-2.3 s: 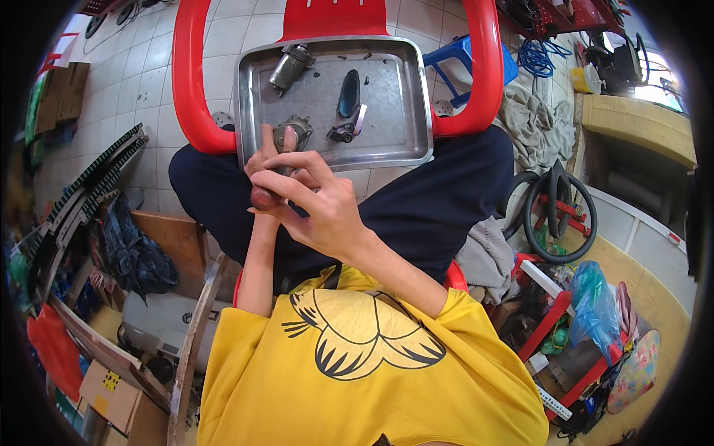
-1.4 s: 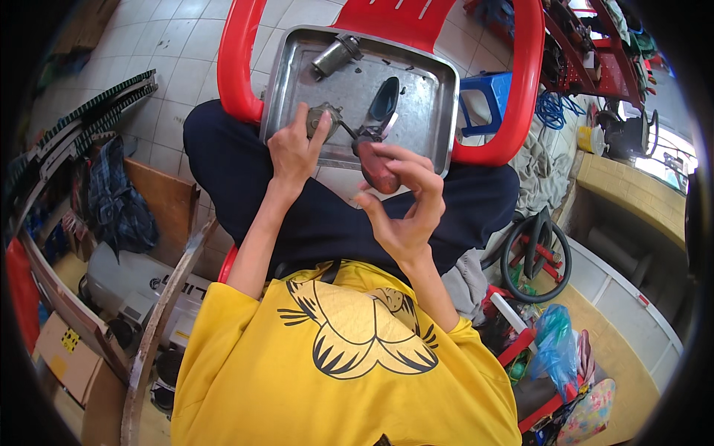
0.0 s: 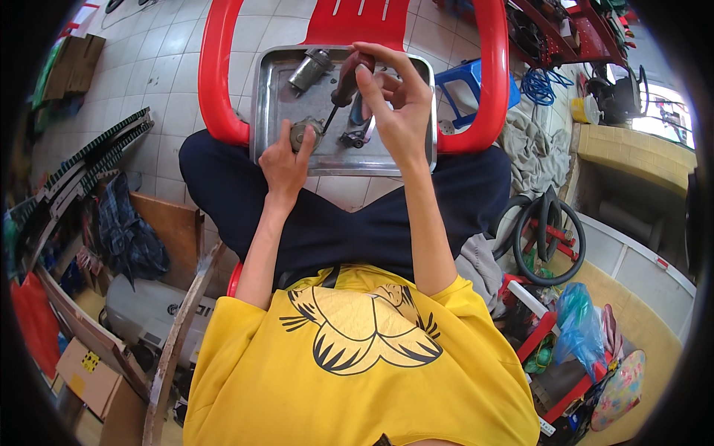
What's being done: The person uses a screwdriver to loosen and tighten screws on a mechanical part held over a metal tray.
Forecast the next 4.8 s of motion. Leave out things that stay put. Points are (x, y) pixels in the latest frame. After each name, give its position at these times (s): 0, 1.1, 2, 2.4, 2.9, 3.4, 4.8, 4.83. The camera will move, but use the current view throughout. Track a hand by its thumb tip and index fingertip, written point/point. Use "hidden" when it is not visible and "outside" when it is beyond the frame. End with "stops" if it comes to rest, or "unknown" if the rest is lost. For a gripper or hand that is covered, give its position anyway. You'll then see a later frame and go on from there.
red-brown handled screwdriver: (345, 88) (348, 92) (346, 87) (352, 84) (341, 81) (334, 85) (325, 84) (322, 81)
right hand: (344, 79)/(363, 53) (350, 75)/(356, 51) (354, 67)/(372, 41) (349, 61)/(369, 36) (329, 67)/(354, 45) (317, 74)/(336, 39) (307, 75)/(330, 34) (306, 76)/(328, 34)

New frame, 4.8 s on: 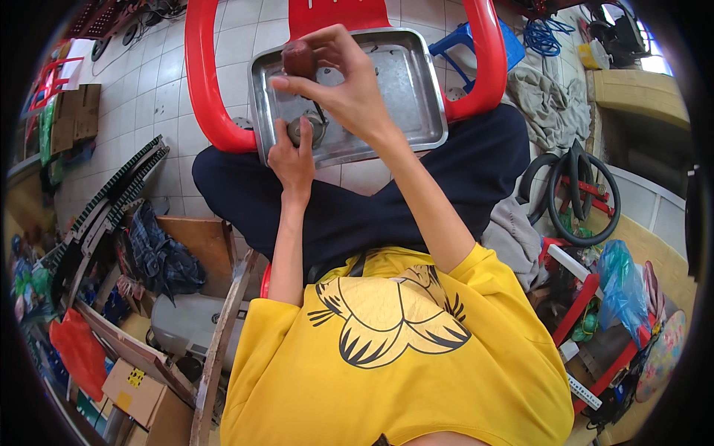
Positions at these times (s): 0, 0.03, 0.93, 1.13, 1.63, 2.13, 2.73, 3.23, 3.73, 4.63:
red-brown handled screwdriver: (305, 77) (302, 75) (308, 69) (305, 70) (313, 64) (306, 70) (301, 80) (298, 79) (302, 77) (308, 69)
right hand: (284, 73)/(296, 29) (284, 74)/(295, 30) (287, 65)/(301, 32) (282, 74)/(300, 40) (284, 67)/(313, 36) (281, 77)/(309, 43) (277, 97)/(295, 42) (280, 94)/(291, 44) (282, 95)/(294, 64) (288, 77)/(300, 48)

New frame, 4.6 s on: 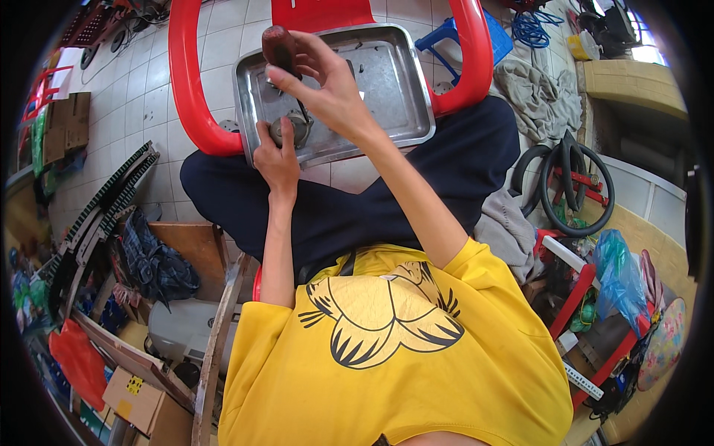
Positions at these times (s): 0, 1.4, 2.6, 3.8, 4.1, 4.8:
red-brown handled screwdriver: (288, 69) (283, 66) (287, 70) (292, 73) (284, 76) (310, 54)
right hand: (267, 78)/(280, 48) (265, 74)/(282, 34) (258, 77)/(280, 34) (273, 55)/(266, 40) (281, 47)/(273, 33) (276, 49)/(287, 27)

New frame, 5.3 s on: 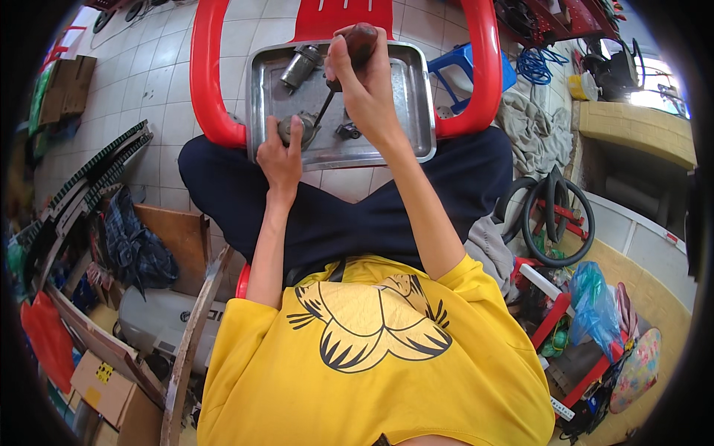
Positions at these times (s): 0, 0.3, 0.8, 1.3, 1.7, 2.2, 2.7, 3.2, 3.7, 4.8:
red-brown handled screwdriver: (340, 75) (339, 77) (304, 89) (315, 82) (323, 74) (306, 78) (314, 76) (309, 76) (307, 74) (304, 80)
right hand: (327, 46)/(340, 43) (328, 49)/(340, 46) (289, 94)/(295, 59) (287, 91)/(307, 42) (297, 72)/(317, 41) (288, 83)/(304, 39) (284, 84)/(308, 46) (281, 83)/(311, 41) (281, 76)/(299, 46) (265, 94)/(292, 52)

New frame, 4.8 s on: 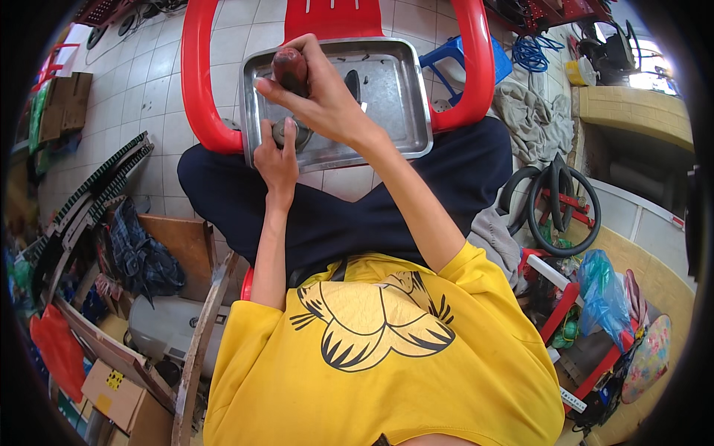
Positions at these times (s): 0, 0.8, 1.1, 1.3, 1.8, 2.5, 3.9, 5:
red-brown handled screwdriver: (293, 83) (330, 89) (344, 115) (341, 114) (343, 113) (342, 113) (323, 84) (291, 99)
right hand: (256, 99)/(280, 55) (306, 100)/(309, 76) (314, 133)/(308, 112) (313, 128)/(305, 112) (321, 125)/(307, 109) (317, 127)/(303, 108) (302, 73)/(335, 54) (269, 111)/(270, 70)

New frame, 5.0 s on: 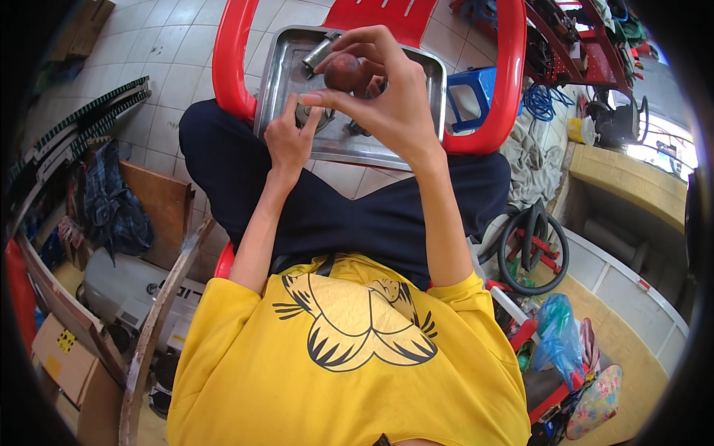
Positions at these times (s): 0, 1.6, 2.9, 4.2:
red-brown handled screwdriver: (343, 80) (348, 71) (381, 97) (402, 67)
left hand: (319, 104)/(302, 103) (324, 103)/(307, 107) (318, 101)/(304, 104) (325, 112)/(316, 97)
right hand: (316, 85)/(332, 44) (325, 81)/(343, 34) (344, 106)/(348, 82) (377, 52)/(410, 41)

